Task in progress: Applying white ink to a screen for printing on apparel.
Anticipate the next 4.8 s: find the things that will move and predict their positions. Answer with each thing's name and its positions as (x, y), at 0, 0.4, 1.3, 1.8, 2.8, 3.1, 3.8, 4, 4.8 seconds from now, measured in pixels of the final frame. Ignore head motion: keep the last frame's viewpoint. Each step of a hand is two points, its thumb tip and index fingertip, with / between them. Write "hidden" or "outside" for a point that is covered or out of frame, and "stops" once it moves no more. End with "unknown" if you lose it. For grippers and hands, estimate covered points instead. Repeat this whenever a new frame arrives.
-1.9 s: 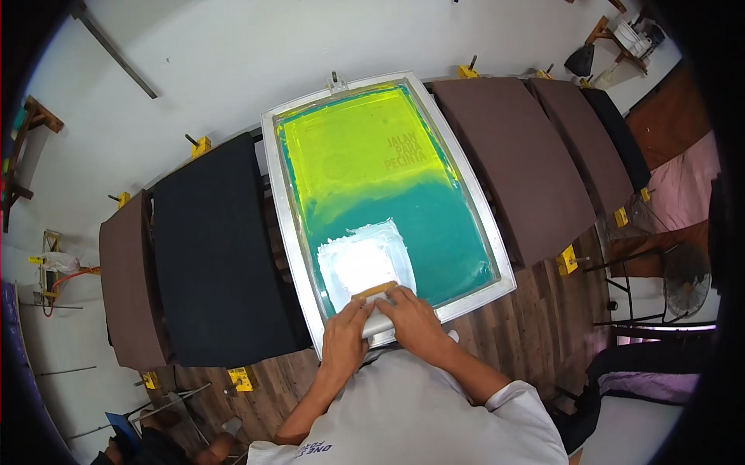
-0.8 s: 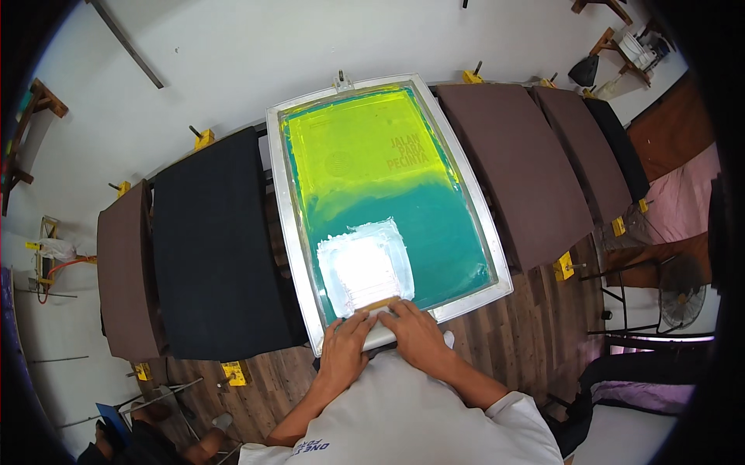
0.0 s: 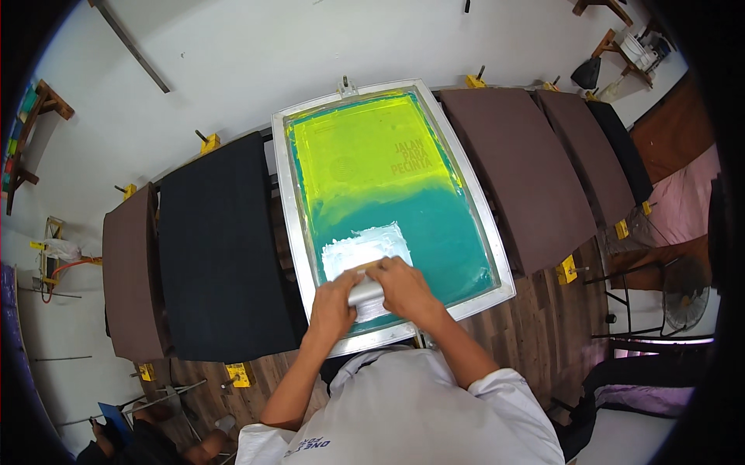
aluminum-handled squeegee with yellow blade: (367, 287) (377, 314) (358, 280) (361, 313) (360, 289) (366, 289) (376, 276) (385, 298) (384, 318)
left hand: (348, 303)/(361, 277) (360, 327)/(372, 302) (341, 294)/(357, 273) (344, 327)/(354, 302) (339, 315)/(350, 283) (347, 314)/(362, 284) (357, 283)/(373, 265) (365, 306)/(382, 286) (363, 335)/(376, 309)
right hand: (390, 293)/(372, 274) (404, 314)/(386, 302) (383, 280)/(370, 271) (385, 311)/(368, 299) (380, 295)/(360, 280) (390, 302)/(369, 286) (400, 280)/(385, 264) (409, 308)/(396, 288) (410, 324)/(390, 308)

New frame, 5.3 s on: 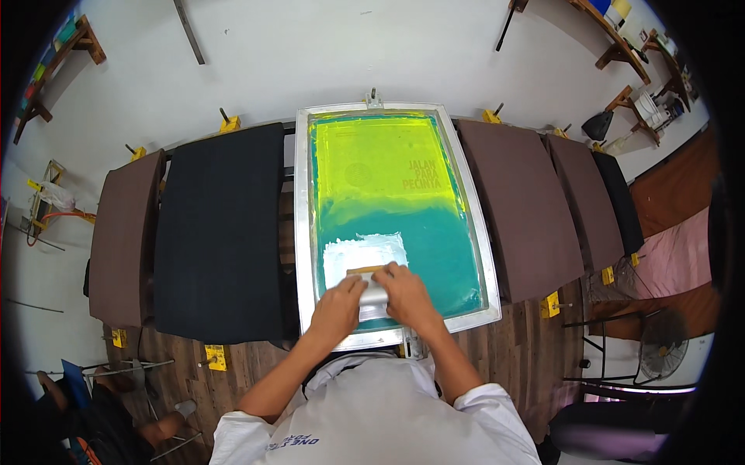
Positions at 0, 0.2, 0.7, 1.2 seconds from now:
aluminum-handled squeegee with yellow blade: (371, 288) (373, 320) (353, 280) (373, 298)
left hand: (352, 307)/(364, 285) (355, 342)/(366, 316) (337, 293)/(345, 269) (352, 312)/(369, 288)
right hand: (392, 297)/(378, 280) (396, 333)/(380, 315) (375, 284)/(363, 270) (397, 314)/(384, 292)

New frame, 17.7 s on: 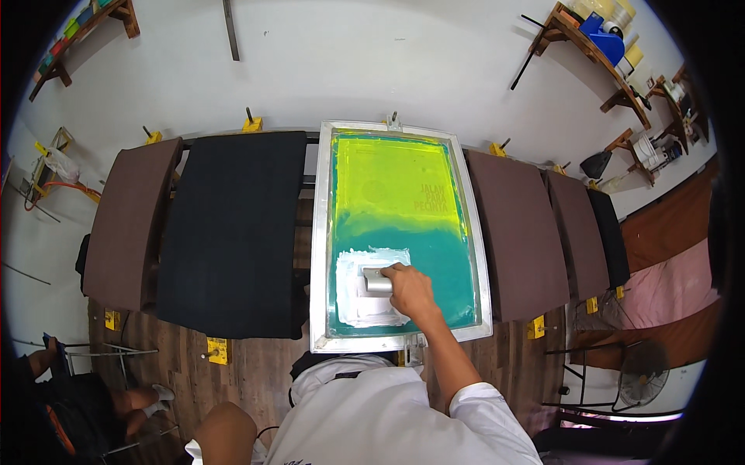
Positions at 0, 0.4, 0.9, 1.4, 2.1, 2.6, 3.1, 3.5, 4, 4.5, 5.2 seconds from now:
aluminum-handled squeegee with yellow blade: (381, 279) (382, 279) (380, 280) (375, 273) (362, 274) (371, 318) (382, 300) (379, 309) (377, 334) (382, 322) (376, 330)
right hand: (398, 288)/(385, 275) (400, 290)/(384, 273) (399, 288)/(384, 273) (393, 280)/(376, 267) (373, 283)/(362, 268) (385, 323)/(372, 307) (395, 311)/(384, 292) (394, 315)/(383, 296) (393, 336)/(381, 315) (396, 334)/(386, 310) (391, 339)/(380, 317)

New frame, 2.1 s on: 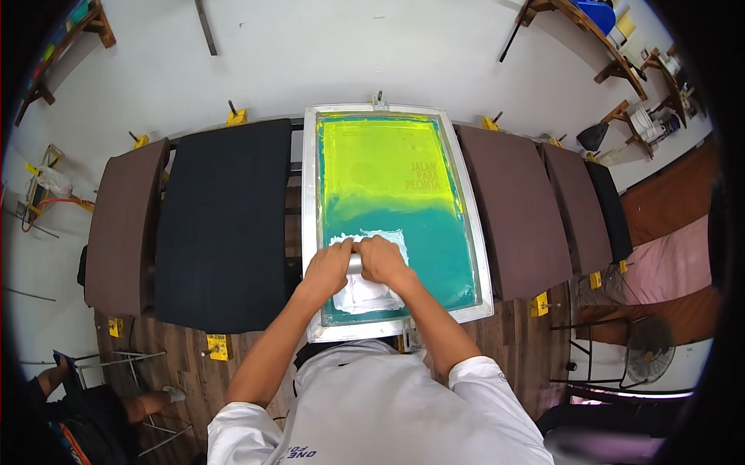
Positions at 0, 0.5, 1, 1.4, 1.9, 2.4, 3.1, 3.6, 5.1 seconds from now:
aluminum-handled squeegee with yellow blade: (355, 260) (367, 304) (377, 285) (374, 295) (374, 320) (379, 308) (374, 316) (371, 310) (367, 281)
left hand: (339, 270)/(350, 245) (349, 312)/(359, 296) (359, 292)/(371, 277) (355, 300)/(371, 282) (358, 324)/(370, 304) (361, 316)/(373, 296) (354, 326)/(366, 302) (352, 322)/(366, 296) (351, 287)/(368, 268)
right hand: (367, 269)/(355, 254) (382, 309)/(368, 293) (391, 296)/(379, 277) (391, 300)/(378, 281) (390, 322)/(377, 301) (394, 319)/(382, 295) (389, 324)/(377, 303) (388, 317)/(376, 295) (380, 284)/(374, 268)

